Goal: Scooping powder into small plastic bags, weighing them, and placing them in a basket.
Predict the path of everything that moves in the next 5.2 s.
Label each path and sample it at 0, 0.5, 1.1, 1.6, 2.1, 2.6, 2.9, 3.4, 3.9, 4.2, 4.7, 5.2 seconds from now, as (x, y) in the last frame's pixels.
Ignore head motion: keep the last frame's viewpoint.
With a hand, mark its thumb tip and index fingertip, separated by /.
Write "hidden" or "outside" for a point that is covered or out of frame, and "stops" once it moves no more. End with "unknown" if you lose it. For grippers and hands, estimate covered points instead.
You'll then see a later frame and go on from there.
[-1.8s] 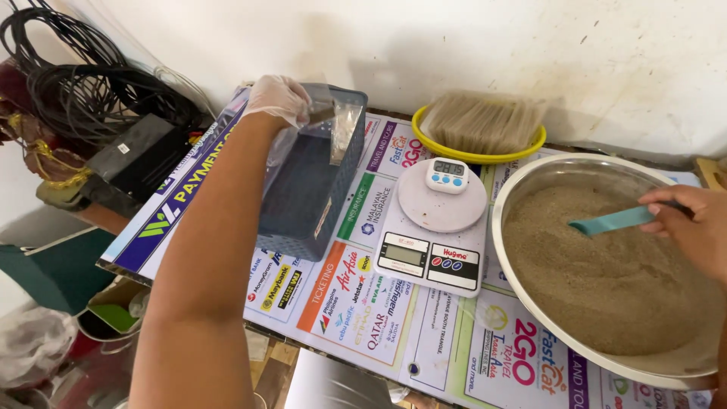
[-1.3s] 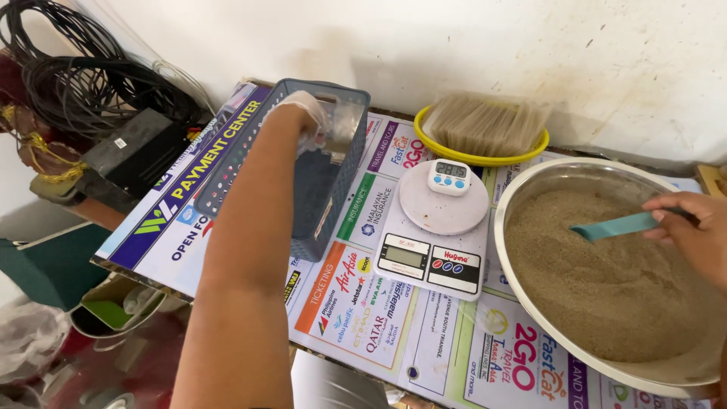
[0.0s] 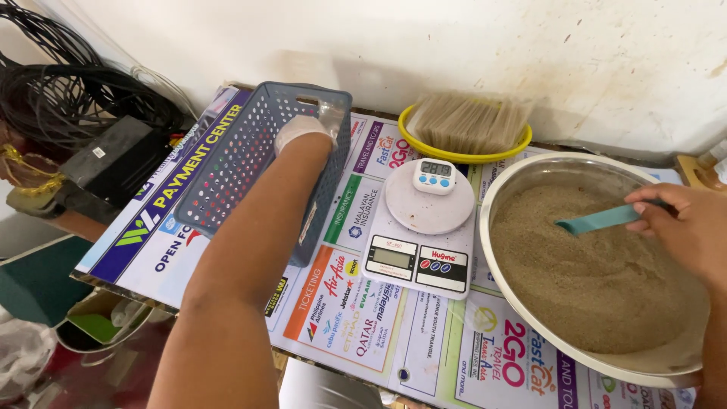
teal measuring spoon: (604, 218) (604, 220) (608, 218) (606, 217) (608, 219) (606, 218) (623, 216) (684, 199) (689, 219) (657, 224) (598, 231) (629, 218)
small clear plastic bag: hidden hidden hidden hidden (536, 99) (559, 187) (563, 199) (563, 213) (560, 225) (580, 225) (566, 226) (591, 228)
left hand: (337, 135)/(314, 143) (363, 62)/(357, 70) (509, 116)/(506, 118) (521, 125)/(515, 104) (528, 115)/(519, 117) (563, 196)/(576, 186) (567, 210)/(567, 203) (566, 215)/(569, 210) (567, 223)/(565, 223) (571, 227)/(581, 227) (565, 215)/(568, 218) (591, 251)/(597, 202)
right hand: (640, 202)/(627, 199) (640, 204)/(627, 201) (640, 206)/(624, 206) (636, 209)/(623, 203) (643, 209)/(626, 204) (623, 217)/(611, 206) (645, 214)/(633, 207) (725, 208)/(722, 197) outside (696, 226)/(688, 214) (621, 229)/(612, 217) (665, 208)/(668, 199)

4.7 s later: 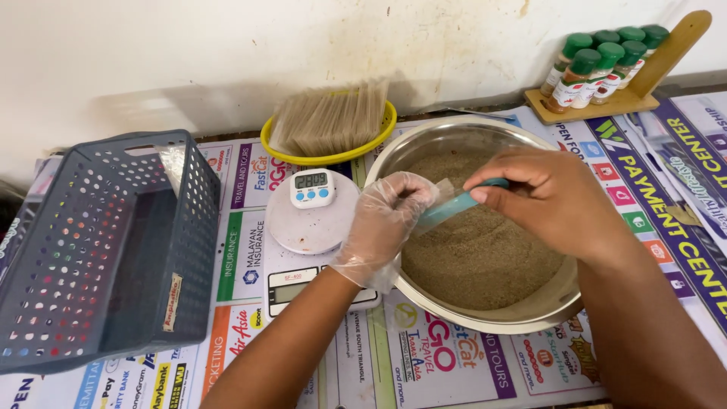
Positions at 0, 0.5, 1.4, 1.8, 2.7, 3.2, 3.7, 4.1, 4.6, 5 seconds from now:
teal measuring spoon: (457, 204) (476, 184) (526, 144) (470, 278) (523, 154) (499, 178) (512, 157) (512, 156) (513, 150) (515, 137)
small clear plastic bag: (434, 204) (453, 201) (439, 189) stops
left hand: (430, 194)/(432, 197) (459, 224)/(451, 173) (445, 217)/(434, 166) (442, 212)/(428, 165) (438, 210)/(429, 165) (438, 212)/(429, 167) (438, 213)/(429, 168) stops
right hand: (474, 196)/(463, 187) (500, 166)/(499, 156) (569, 128)/(551, 122) (479, 267)/(467, 272) (551, 138)/(545, 140) (527, 159)/(518, 159) (547, 141)/(536, 140) (549, 140)/(539, 137) (551, 137)/(540, 132) (562, 123)/(551, 115)

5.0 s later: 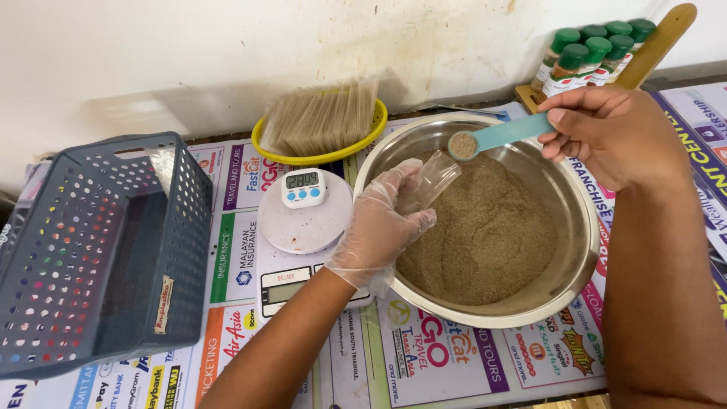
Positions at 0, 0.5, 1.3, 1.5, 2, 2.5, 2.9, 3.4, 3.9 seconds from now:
teal measuring spoon: (505, 133) (495, 138) (500, 140) (474, 165) (465, 173) stops
small clear plastic bag: (429, 182) (428, 178) (382, 159) (391, 157) (402, 168) (414, 175) (416, 176) (419, 180) (446, 197)
left hand: (433, 215)/(420, 163) (434, 214)/(423, 162) (404, 203)/(407, 150) (410, 205)/(411, 158) (418, 202)/(415, 174) (415, 191)/(426, 177) (426, 204)/(427, 188) (430, 212)/(427, 190) (438, 214)/(447, 204)
right hand: (552, 118)/(541, 110) (535, 123)/(530, 112) (540, 124)/(531, 114) (499, 148)/(487, 144) (488, 155)/(475, 154) stops

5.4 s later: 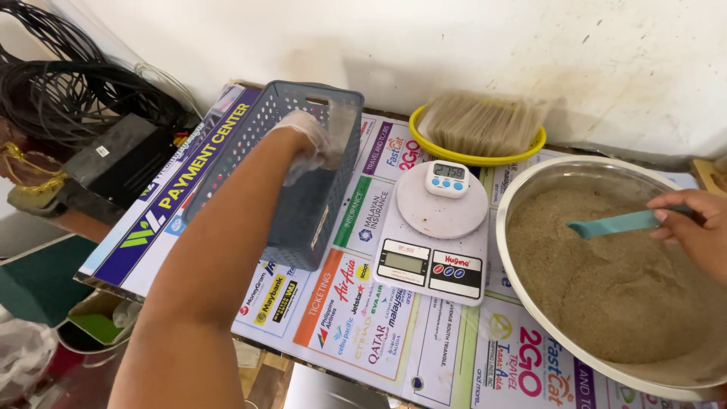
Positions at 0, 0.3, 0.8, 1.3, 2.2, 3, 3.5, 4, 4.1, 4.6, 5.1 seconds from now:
teal measuring spoon: (621, 223) (618, 224) (616, 224) (616, 224) (614, 225) (613, 223) (611, 225) (616, 225) (617, 224) (681, 207) outside
small clear plastic bag: (338, 134) (336, 134) (336, 134) (336, 133) (369, 121) stops
small clear plastic bag: hidden hidden hidden hidden hidden hidden hidden (553, 109) (585, 126) (616, 224) (598, 239)
left hand: (304, 170)/(307, 167) (321, 162)/(317, 149) (321, 154)/(314, 154) (316, 147)/(310, 143) (540, 129)/(532, 117) (515, 121)/(505, 110) (512, 117)/(498, 120) (558, 110)/(557, 106) (577, 141)/(582, 134) (601, 221)/(605, 214) (584, 228)/(594, 229)
right hand: (659, 209)/(650, 203) (655, 210)/(646, 205) (655, 211)/(647, 205) (655, 213)/(643, 207) (649, 217)/(638, 209) (648, 215)/(634, 207) (648, 215)/(635, 209) (643, 218)/(632, 209) (640, 220)/(629, 211) (715, 204)/(709, 199) outside

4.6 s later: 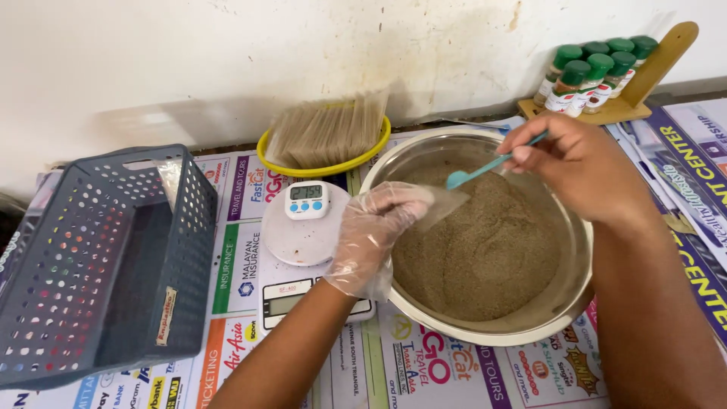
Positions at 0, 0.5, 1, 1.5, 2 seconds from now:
teal measuring spoon: (492, 165) (527, 141) (525, 169) (483, 183) (452, 199)
small clear plastic bag: (437, 206) (437, 220) (437, 221) (437, 210) (429, 208)
right hand: (514, 154)/(508, 151) (557, 131)/(562, 129) (574, 141)/(580, 135) (521, 150)/(510, 153) (481, 172)/(490, 198)

